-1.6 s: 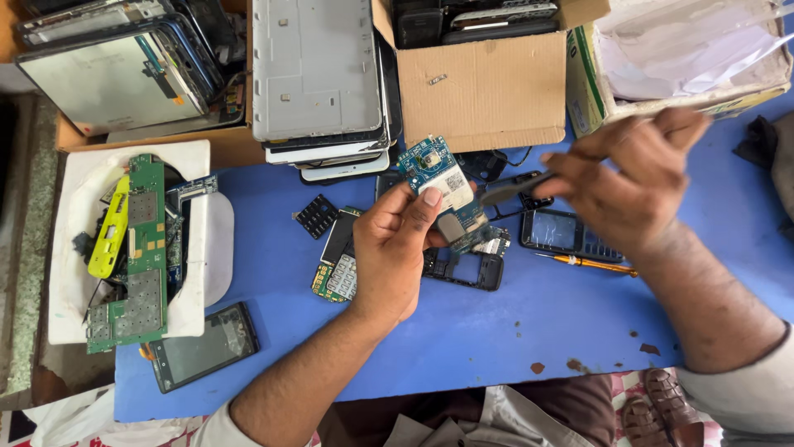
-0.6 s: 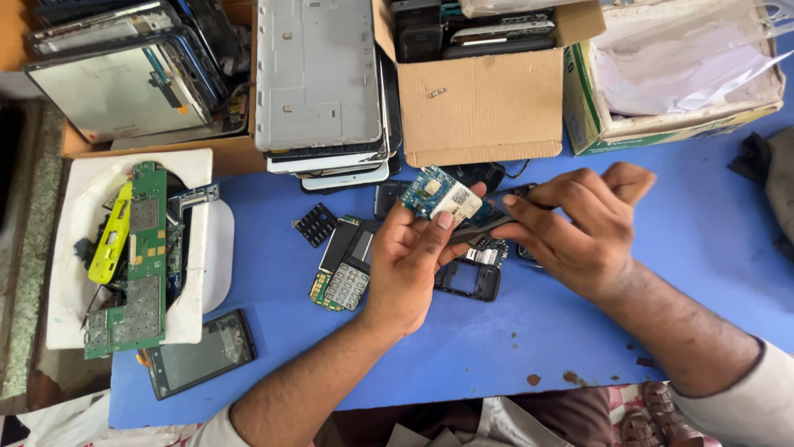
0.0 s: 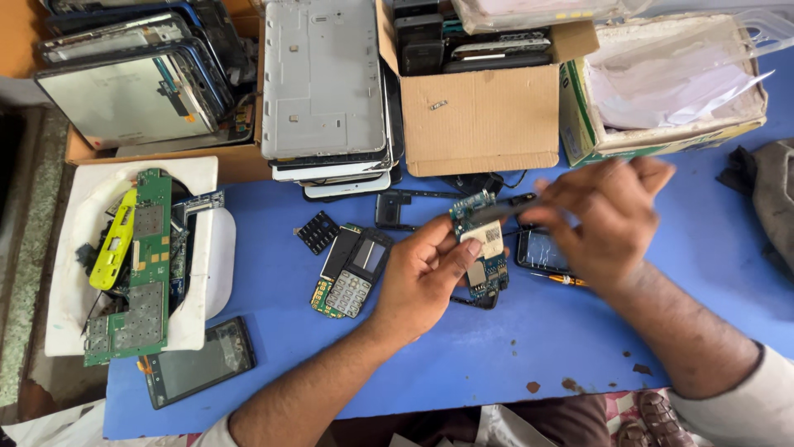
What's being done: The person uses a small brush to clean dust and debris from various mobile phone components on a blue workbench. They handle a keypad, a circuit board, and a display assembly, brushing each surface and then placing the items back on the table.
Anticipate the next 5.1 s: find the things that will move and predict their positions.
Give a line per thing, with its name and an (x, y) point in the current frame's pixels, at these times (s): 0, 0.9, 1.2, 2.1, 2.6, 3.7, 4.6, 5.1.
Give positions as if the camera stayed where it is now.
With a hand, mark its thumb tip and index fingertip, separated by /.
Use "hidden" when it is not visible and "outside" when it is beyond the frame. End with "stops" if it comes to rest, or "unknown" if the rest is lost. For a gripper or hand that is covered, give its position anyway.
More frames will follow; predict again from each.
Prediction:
blue phone circuit board with display: (481, 242) (489, 244) (483, 242) (483, 243) (487, 240) (519, 256) (520, 255) (524, 264)
small dark cleaning brush: (533, 200) (553, 191) (556, 187) (537, 202) (573, 174) (583, 234) stops
left hand: (477, 245)/(489, 220) (487, 255)/(491, 231) (477, 242)/(488, 214) (479, 250)/(476, 214) (480, 243)/(484, 215) (504, 271)/(519, 234) (504, 271)/(517, 233) (510, 275)/(525, 235)
right hand: (518, 215)/(542, 192) (520, 210)/(544, 189) (530, 201)/(551, 184) (512, 224)/(533, 196) (555, 184)/(578, 171) (541, 259)/(547, 237) (547, 255)/(550, 235) (546, 266)/(549, 249)

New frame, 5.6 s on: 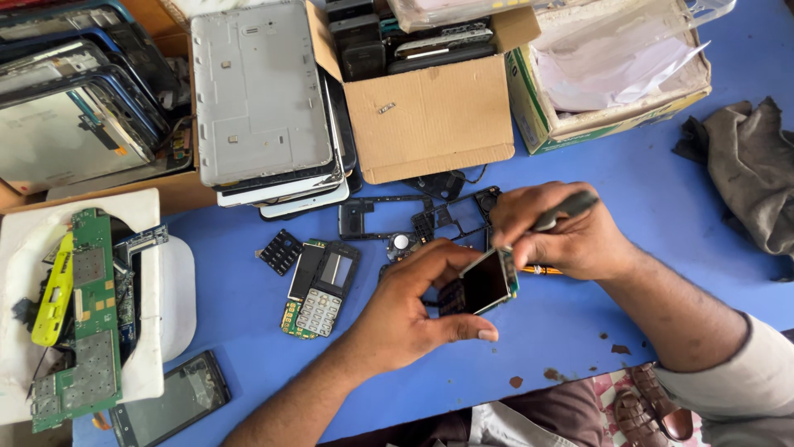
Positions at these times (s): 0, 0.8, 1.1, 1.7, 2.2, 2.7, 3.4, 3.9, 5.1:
blue phone circuit board with display: (474, 288) (400, 233) (413, 235) (423, 237) (428, 236) (427, 235) (422, 234) (421, 227) (435, 233)
small dark cleaning brush: (548, 219) (496, 201) (494, 198) (490, 219) (502, 218) (516, 198) (496, 216) (508, 206) (500, 227)
left hand: (495, 335)/(483, 263) (418, 235)/(410, 212) (427, 240)/(419, 211) (437, 251)/(424, 196) (442, 256)/(429, 188) (437, 254)/(429, 194) (433, 252)/(420, 193) (431, 250)/(416, 182) (445, 254)/(440, 197)
right hand: (520, 257)/(508, 237) (490, 202)/(466, 187) (483, 204)/(460, 187) (484, 217)/(452, 204) (477, 223)/(455, 212) (496, 215)/(456, 203) (482, 219)/(448, 212) (486, 214)/(461, 208) (493, 218)/(460, 212)

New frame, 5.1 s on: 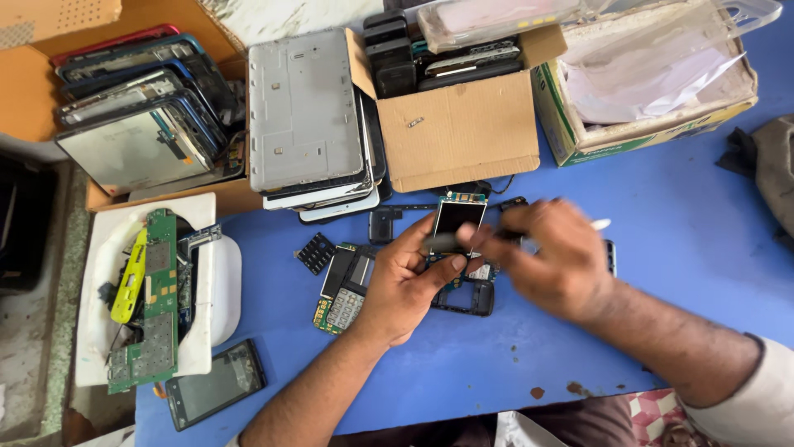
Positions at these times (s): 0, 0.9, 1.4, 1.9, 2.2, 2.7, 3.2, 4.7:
blue phone circuit board with display: (455, 240) (436, 236) (424, 240) (398, 228) (386, 225) (388, 228) (383, 228) (400, 231)
small dark cleaning brush: (515, 235) (506, 235) (486, 251) (501, 228) (496, 235) (478, 256) (516, 218) (505, 245)
left hand: (464, 260)/(462, 207) (426, 235)/(442, 199) (400, 226)/(435, 193) (389, 219)/(412, 192) (367, 214)/(401, 188) (366, 217)/(398, 187) (360, 222)/(387, 181) (371, 227)/(405, 195)
right hand: (510, 227)/(476, 219) (496, 242)/(467, 230) (469, 258)/(452, 251) (474, 247)/(444, 240) (479, 254)/(443, 251) (468, 262)/(450, 259) (498, 222)/(477, 222) (491, 251)/(471, 254)

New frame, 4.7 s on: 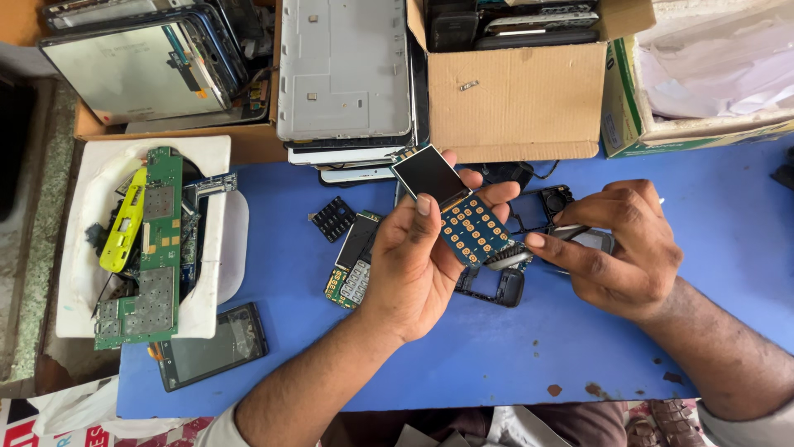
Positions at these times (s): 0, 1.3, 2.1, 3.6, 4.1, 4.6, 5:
blue phone circuit board with display: (452, 205) (450, 206) (427, 214) (422, 216) (424, 215) (422, 213) (419, 211)
small dark cleaning brush: (568, 233) (586, 213) (559, 216) (551, 230) stops
left hand: (422, 197)/(459, 164) (457, 222)/(455, 167) (459, 209)/(449, 203) (463, 207)/(438, 214) (459, 206)/(433, 204) (454, 200)/(426, 196) (456, 204)/(426, 199)
right hand: (545, 238)/(530, 239) (576, 217)/(546, 217) (535, 222)/(525, 214) (527, 227)/(516, 220) (530, 230)/(510, 217) (525, 229)/(513, 219) (531, 230)/(520, 221)

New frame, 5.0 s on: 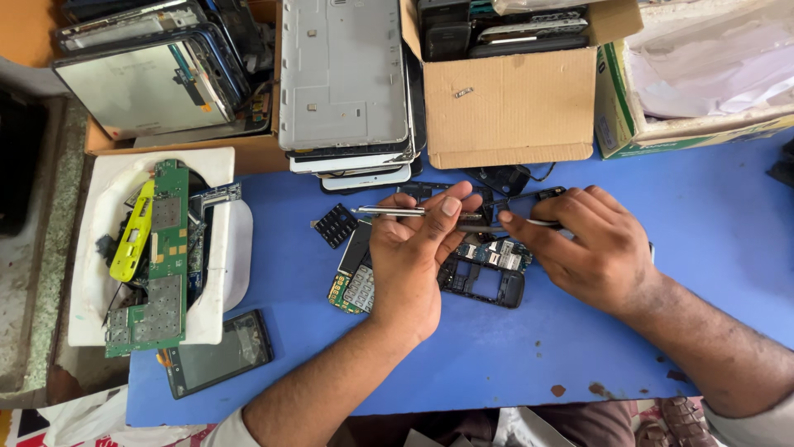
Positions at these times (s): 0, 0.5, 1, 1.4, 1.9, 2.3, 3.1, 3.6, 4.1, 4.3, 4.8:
blue phone circuit board with display: (417, 212) (425, 217) (439, 218) (429, 213) (430, 215) (434, 218) (426, 210) (423, 207) (428, 216) (437, 217) (438, 226)
small dark cleaning brush: (543, 226) (551, 229) (552, 228) (550, 224) (555, 217) (558, 224) (573, 204) (580, 206) (558, 232) (567, 224) (548, 243)
left hand: (452, 205)/(423, 201) (459, 208)/(426, 202) (454, 206)/(437, 198) (444, 199)/(435, 204) (445, 199)/(443, 214) (458, 206)/(445, 207) (446, 204)/(430, 197) (436, 193)/(446, 206) (444, 196)/(454, 218) (441, 199)/(470, 222) (429, 207)/(454, 209)
right hand: (526, 229)/(515, 221) (529, 227)/(515, 220) (526, 224)/(522, 220) (529, 221)/(524, 216) (532, 213)/(537, 214) (532, 219)/(532, 215) (546, 204)/(551, 207) (558, 198)/(565, 206) (531, 223)/(545, 227) (536, 217)/(542, 216) (538, 239)/(514, 239)

